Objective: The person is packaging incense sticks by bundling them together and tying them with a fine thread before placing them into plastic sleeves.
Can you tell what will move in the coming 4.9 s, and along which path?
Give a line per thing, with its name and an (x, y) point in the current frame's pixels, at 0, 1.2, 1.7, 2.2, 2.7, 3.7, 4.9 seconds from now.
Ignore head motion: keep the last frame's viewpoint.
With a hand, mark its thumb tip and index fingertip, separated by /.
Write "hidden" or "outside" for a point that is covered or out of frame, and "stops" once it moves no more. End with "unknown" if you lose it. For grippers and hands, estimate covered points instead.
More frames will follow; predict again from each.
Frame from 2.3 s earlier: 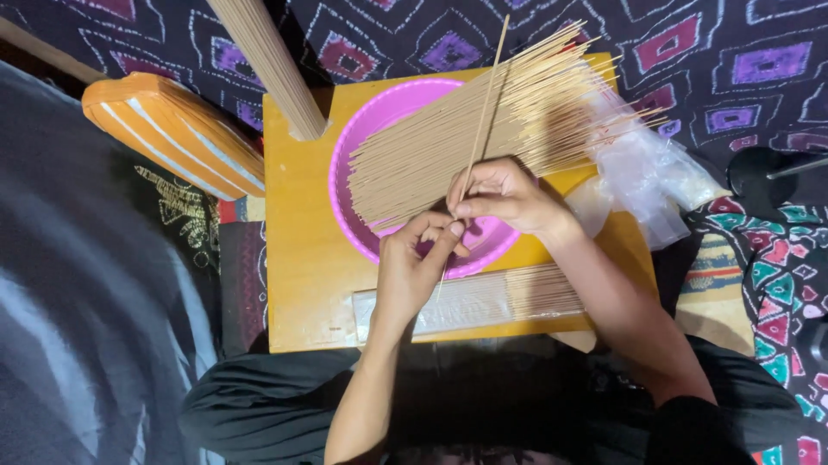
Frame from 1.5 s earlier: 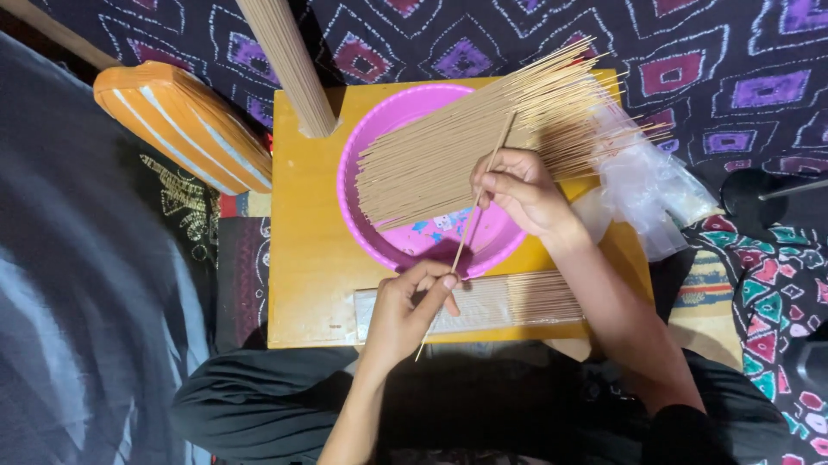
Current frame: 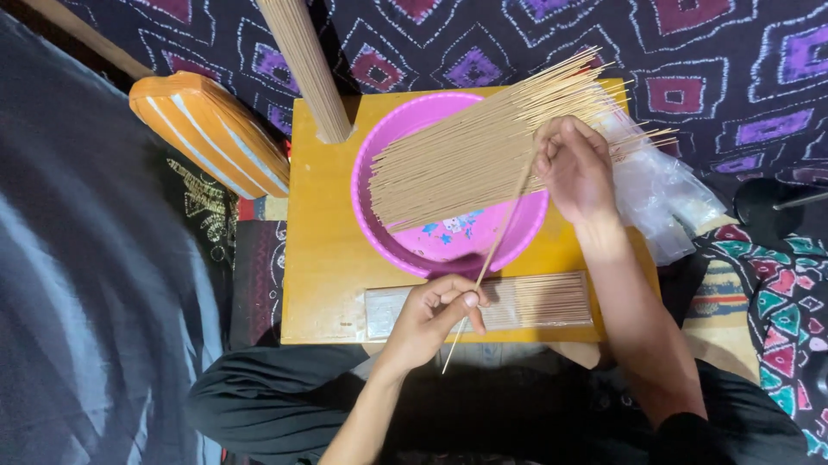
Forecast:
thin tan incense stick: (492, 254) (479, 145) (471, 150) (477, 128) (448, 134) (427, 126) (399, 127)
left hand: (476, 298)/(489, 303) (482, 139)/(495, 138) outside (488, 189)/(489, 178) (422, 39)/(408, 43) (357, 47)/(352, 47) (226, 41)/(248, 54)
right hand: (567, 126)/(553, 139) (484, 208)/(481, 212) (485, 220)/(487, 222) (480, 202)/(485, 196) (477, 219)/(479, 213) (484, 200)/(488, 189) (476, 191)/(480, 181)

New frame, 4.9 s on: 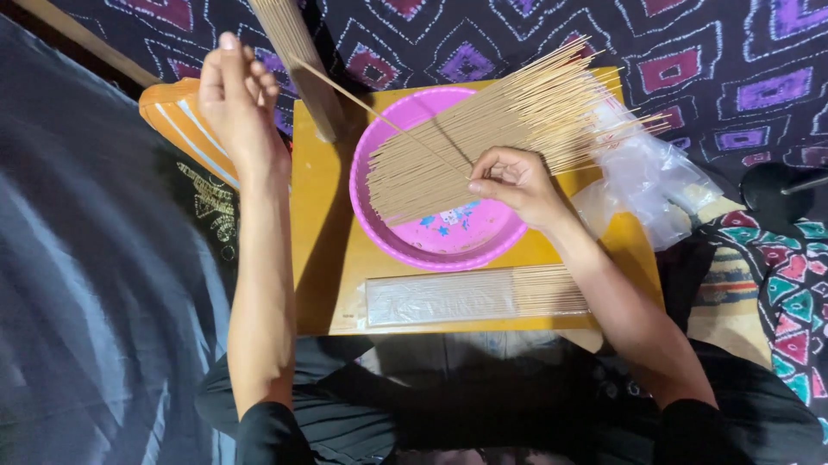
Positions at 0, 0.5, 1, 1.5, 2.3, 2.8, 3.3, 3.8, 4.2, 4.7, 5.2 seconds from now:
thin tan incense stick: (395, 127) (385, 140) (406, 154) (428, 114) (431, 154) (426, 183) (430, 179) (436, 158) (489, 95) (401, 160) (415, 170)
left hand: (226, 44)/(248, 57) (468, 180)/(461, 176) (381, 152)/(375, 145) (428, 175)/(418, 155) (316, 165)/(317, 162) (468, 170)/(469, 173) (448, 173)/(445, 177) (356, 176)/(351, 172) (364, 163)/(353, 155) (465, 180)/(460, 169) (311, 171)/(307, 169)
right hand: (469, 189)/(473, 180) (470, 186)/(468, 175) (491, 177)/(487, 168) (501, 155)/(504, 145) (506, 152)/(506, 150) (491, 165)/(489, 166) (488, 164)/(488, 165) (519, 149)/(506, 145) (530, 135)/(528, 129) (480, 184)/(477, 182) (499, 172)/(493, 172)

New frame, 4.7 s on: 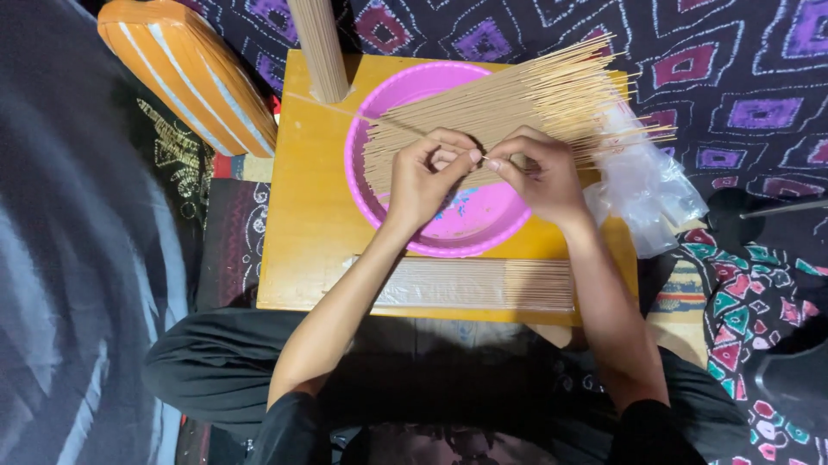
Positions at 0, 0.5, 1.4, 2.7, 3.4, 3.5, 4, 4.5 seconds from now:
thin tan incense stick: (411, 130) (427, 142) (409, 188) (639, 267) (598, 268) (595, 268) (557, 261) (548, 264)
left hand: (478, 158)/(473, 147) (314, 131)/(308, 129) (480, 187)/(481, 186) (543, 276)/(549, 263) (542, 281)/(549, 268) (525, 288)/(530, 273) (473, 296)/(467, 260) (471, 300)/(467, 261)
right hand: (491, 164)/(489, 162) (512, 154)/(506, 154) (501, 188)/(493, 188) (735, 294)/(730, 278) (703, 296)/(701, 281) (696, 294)/(692, 281) (660, 281)/(655, 269) (655, 285)/(649, 275)

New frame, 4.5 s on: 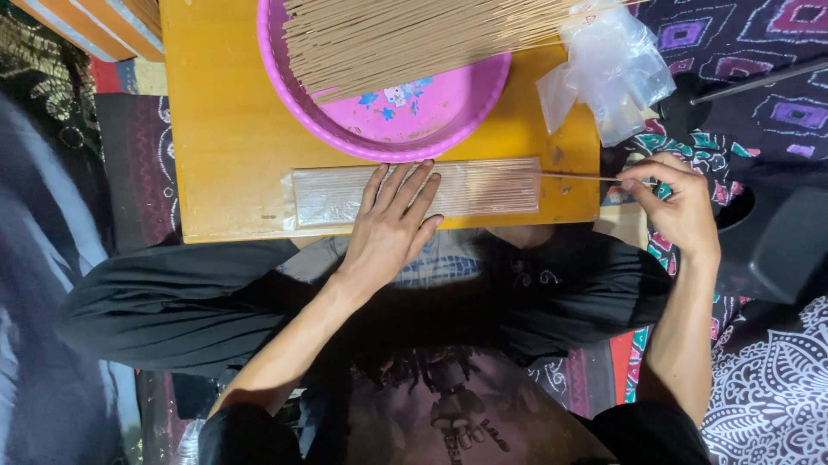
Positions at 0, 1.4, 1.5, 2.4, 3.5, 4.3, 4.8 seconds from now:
thin tan incense stick: (517, 172) (501, 167) (499, 167) (436, 169) (415, 166) hidden hidden
thin tan incense stick: hidden hidden hidden hidden hidden (444, 53) (438, 36)
left hand: (442, 218)/(435, 174) (440, 221)/(430, 174) (438, 222)/(431, 174) (434, 219)/(429, 178) (436, 219)/(430, 175) (431, 154)/(439, 123) (434, 129)/(445, 102)
right hand: (626, 186)/(622, 176) (617, 178)/(616, 163) (619, 182)/(613, 166) (551, 168)/(545, 158) (533, 163)/(528, 158) (549, 37)/(539, 35) (536, 27)/(527, 18)

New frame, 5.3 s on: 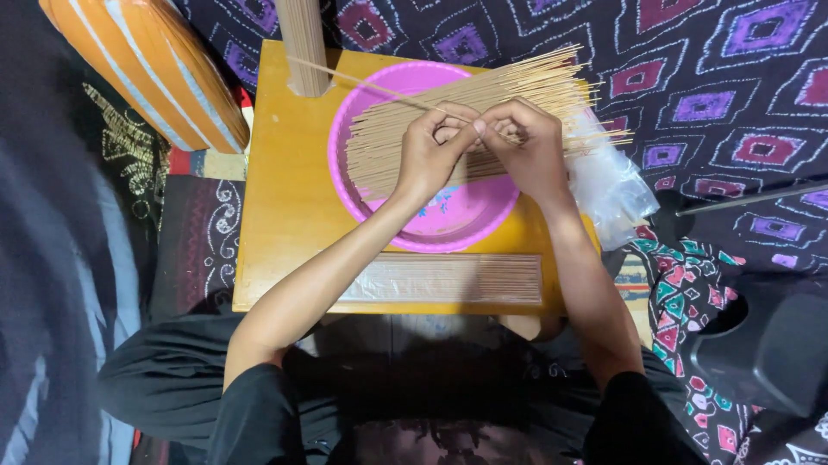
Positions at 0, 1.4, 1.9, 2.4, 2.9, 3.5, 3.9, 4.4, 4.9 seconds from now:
thin tan incense stick: (404, 98) (431, 89) (437, 68) (420, 59) (445, 108) (439, 162) (467, 114) (449, 163) (502, 89)
left hand: (481, 127)/(477, 117) (395, 74)/(396, 72) (397, 66)/(389, 67) (468, 133)/(467, 125) (457, 127)/(457, 122) (330, 50)/(345, 67) (476, 146)/(476, 133) (400, 65)/(405, 76) (490, 159)/(484, 134)
right hand: (478, 129)/(478, 124) (504, 132)/(501, 122) (504, 128)/(507, 118) (469, 150)/(474, 135) (465, 163)/(464, 159) (474, 207)/(476, 210) (471, 167)/(474, 164) (474, 214)/(475, 212) (485, 148)/(485, 152)

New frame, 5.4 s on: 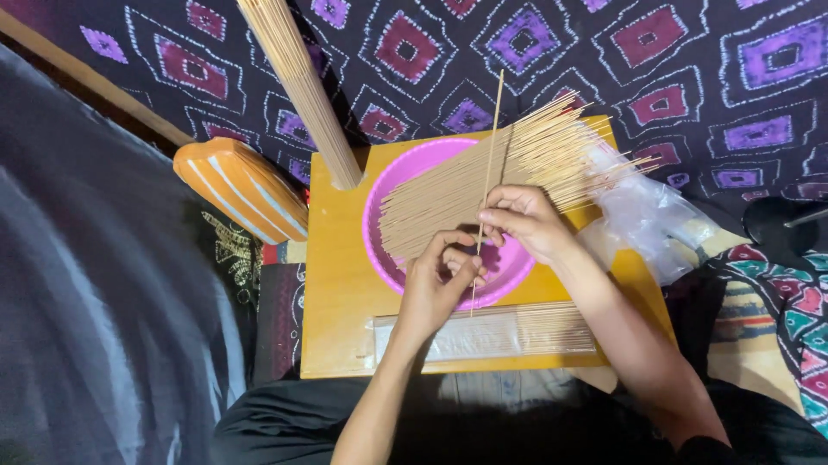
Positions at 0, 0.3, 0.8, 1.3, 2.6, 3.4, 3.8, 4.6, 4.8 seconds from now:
thin tan incense stick: (486, 194) (485, 206) (469, 263) (467, 193) (501, 187) (502, 194) (475, 227) (458, 155) (449, 174)
left hand: (478, 263)/(474, 245) (482, 262)/(482, 255) (451, 325)/(453, 318) (475, 243)/(471, 236) (463, 247)/(469, 243) (469, 247)/(474, 242) (419, 294)/(430, 291) (476, 205)/(487, 198) (461, 199)/(473, 196)
right hand: (484, 213)/(487, 215) (486, 208)/(488, 210) (533, 167)/(518, 169) (472, 223)/(468, 206) (486, 200)/(480, 198) (482, 211)/(477, 209) (516, 174)/(509, 172) (479, 240)/(474, 240) (477, 258)/(474, 257)

